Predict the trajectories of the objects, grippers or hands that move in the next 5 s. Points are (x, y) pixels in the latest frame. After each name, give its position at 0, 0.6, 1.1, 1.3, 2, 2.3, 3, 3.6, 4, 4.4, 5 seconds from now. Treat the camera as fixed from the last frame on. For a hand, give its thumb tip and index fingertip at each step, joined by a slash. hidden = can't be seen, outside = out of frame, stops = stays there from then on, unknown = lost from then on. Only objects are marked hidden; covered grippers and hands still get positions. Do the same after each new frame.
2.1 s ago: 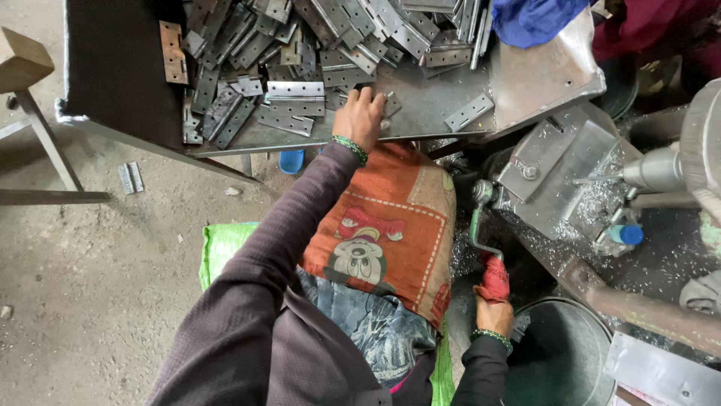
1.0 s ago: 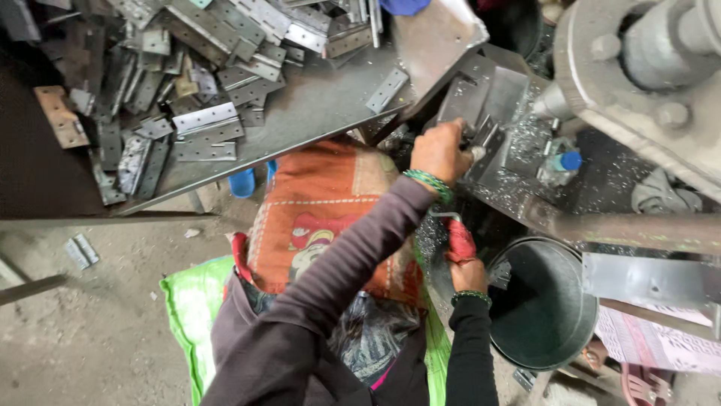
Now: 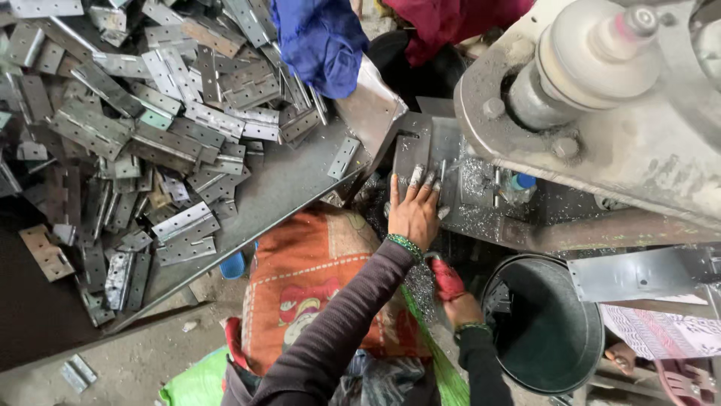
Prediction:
grey steel hinge: (443, 177) (447, 164) (447, 152) (446, 146) (448, 198) (449, 212) (441, 191) (440, 185) (440, 187) (441, 191) (440, 180)
left hand: (434, 214)/(437, 182) (437, 199)/(439, 176) (442, 181)/(439, 157) (438, 178)/(439, 156) (431, 229)/(437, 205) (448, 217)/(453, 204) (432, 224)/(430, 189) (433, 221)/(431, 194) (431, 220)/(429, 198) (431, 229)/(431, 199) (429, 216)/(429, 189)

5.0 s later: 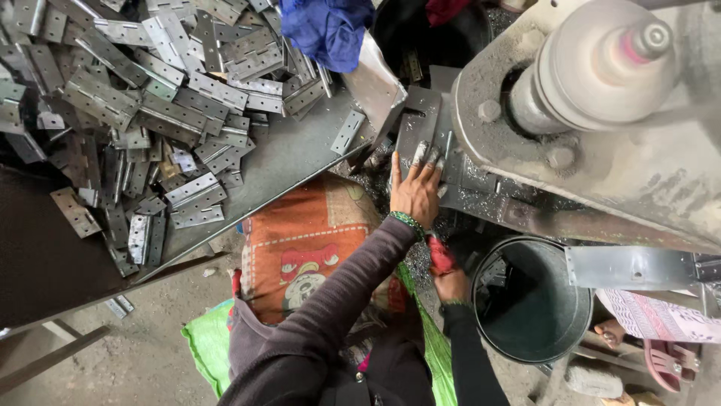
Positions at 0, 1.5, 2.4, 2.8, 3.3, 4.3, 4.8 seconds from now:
metal lever with red cloth-wrapped handle: (439, 254) (446, 253) (441, 254) (447, 253) (450, 251) (461, 241) (465, 240)
grey steel hinge: (448, 155) (452, 141) (455, 139) (455, 129) (456, 131) hidden hidden
left hand: (433, 191)/(437, 164) (447, 171)/(446, 142) (447, 167)/(444, 140) (441, 175)/(445, 148) (445, 175)/(445, 149) (388, 194)/(389, 171) (226, 199)/(210, 169)
right hand: (431, 264)/(442, 262) (426, 266)/(434, 263) (436, 259)/(446, 261) (428, 261)/(437, 254) (427, 265)/(433, 260) (442, 247)/(448, 239) (448, 245)/(456, 237)

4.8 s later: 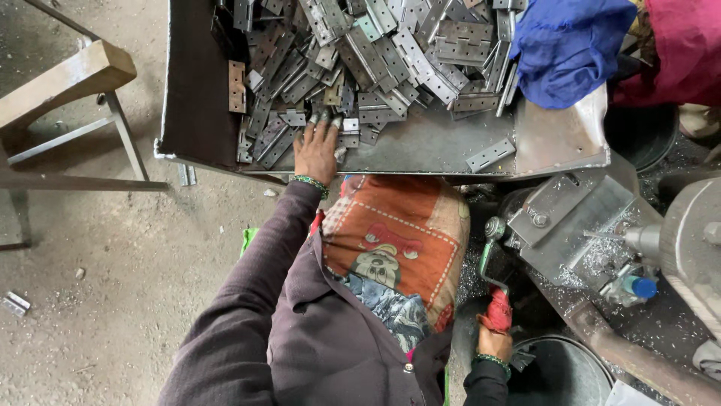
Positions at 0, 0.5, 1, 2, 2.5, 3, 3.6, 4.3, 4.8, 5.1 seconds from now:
metal lever with red cloth-wrapped handle: (498, 307) (485, 308) (474, 306) stops
shiny silver hinge: (341, 132) (356, 141) (543, 260) (554, 242) (568, 231) (565, 232) (573, 221) (578, 212) (579, 214) (552, 242)
left hand: (333, 144)/(338, 111) (352, 153)/(338, 133) (531, 248)/(533, 221) (510, 258)/(536, 230) (530, 253)/(546, 224) (528, 248)/(541, 230) (537, 237)/(553, 214) (540, 228)/(557, 208) (558, 242)/(562, 205) (503, 272)/(525, 233)
right hand: (480, 301)/(491, 298) (467, 306)/(481, 305) (461, 307)/(469, 309) (452, 313)/(464, 312) (456, 310)/(467, 310) (461, 310)/(470, 306) (458, 310)/(467, 303) (449, 312)/(459, 311) stops

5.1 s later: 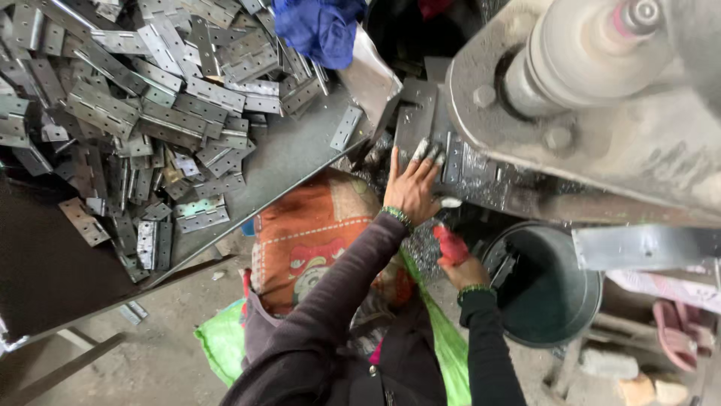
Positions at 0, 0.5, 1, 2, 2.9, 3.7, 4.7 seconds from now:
metal lever with red cloth-wrapped handle: (451, 245) (448, 241) (453, 245) (445, 246) (457, 245) (445, 246) (465, 230)
shiny silver hinge: (449, 158) (456, 164) (449, 167) (449, 153) (453, 130) (453, 131) hidden
greenish silver hinge: (202, 214) (202, 214) (202, 214) (202, 214) (202, 214) (202, 214) (221, 208)
left hand: (444, 204)/(437, 161) (452, 177)/(454, 160) (438, 197)/(437, 159) (447, 188)/(444, 156) (444, 158)/(446, 132) (447, 157)/(448, 133) (232, 212)/(206, 198)
right hand: (436, 259)/(447, 256) (438, 256)/(451, 253) (439, 265)/(445, 258) (436, 258)/(442, 241) (437, 263)/(446, 261) (436, 257)/(446, 244) (445, 229)/(452, 218)

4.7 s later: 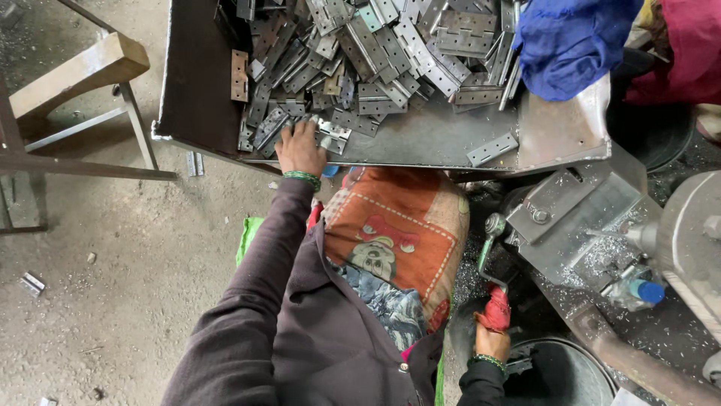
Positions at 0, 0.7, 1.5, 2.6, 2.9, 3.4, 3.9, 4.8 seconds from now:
metal lever with red cloth-wrapped handle: (496, 304) (496, 310) (489, 309) (491, 311) (490, 311) (481, 306) (478, 304) (475, 306)
greenish silver hinge: (329, 135) (353, 139) (420, 151) (427, 140) (427, 134) (429, 158) (543, 253) (551, 240)
left hand: (328, 143)/(318, 118) (374, 146)/(325, 119) (410, 146)/(414, 119) (427, 153)/(410, 141) (434, 150)/(438, 105) (429, 158)/(432, 144) (505, 265)/(547, 251) (530, 264)/(547, 226)
right hand: (479, 290)/(491, 286) (478, 301)/(492, 295) (469, 311)/(481, 309) (472, 309)/(485, 307) (470, 310)/(483, 309) (463, 306)/(476, 300) (464, 306)/(475, 300) (460, 311)/(471, 305)

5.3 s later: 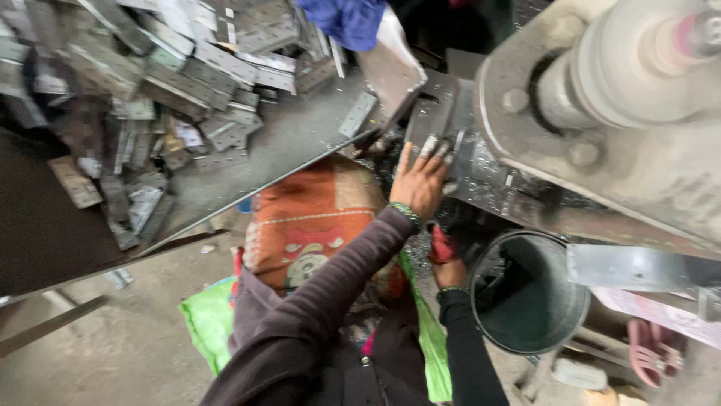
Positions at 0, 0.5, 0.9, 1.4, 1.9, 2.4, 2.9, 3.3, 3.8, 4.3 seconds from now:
greenish silver hinge: (455, 160) (459, 137) (462, 130) (464, 124) (464, 119) (463, 116) (458, 182) (467, 158) (456, 159) (455, 156)
left hand: (447, 187)/(452, 160) (450, 170)/(449, 140) (453, 158)/(455, 129) (453, 150)/(458, 130) (453, 144)/(461, 120) (461, 148)/(459, 122) (434, 194)/(451, 183) (460, 171)/(456, 152) (446, 184)/(452, 151) (450, 186)/(449, 146)
right hand: (436, 253)/(440, 234) (430, 254)/(441, 242) (431, 257)/(443, 251) (430, 259)/(440, 259) (428, 259)/(435, 253) (431, 256)/(437, 249) (434, 255)/(449, 252) (436, 255)/(444, 248) (431, 260)/(434, 253) (435, 255)/(446, 245)

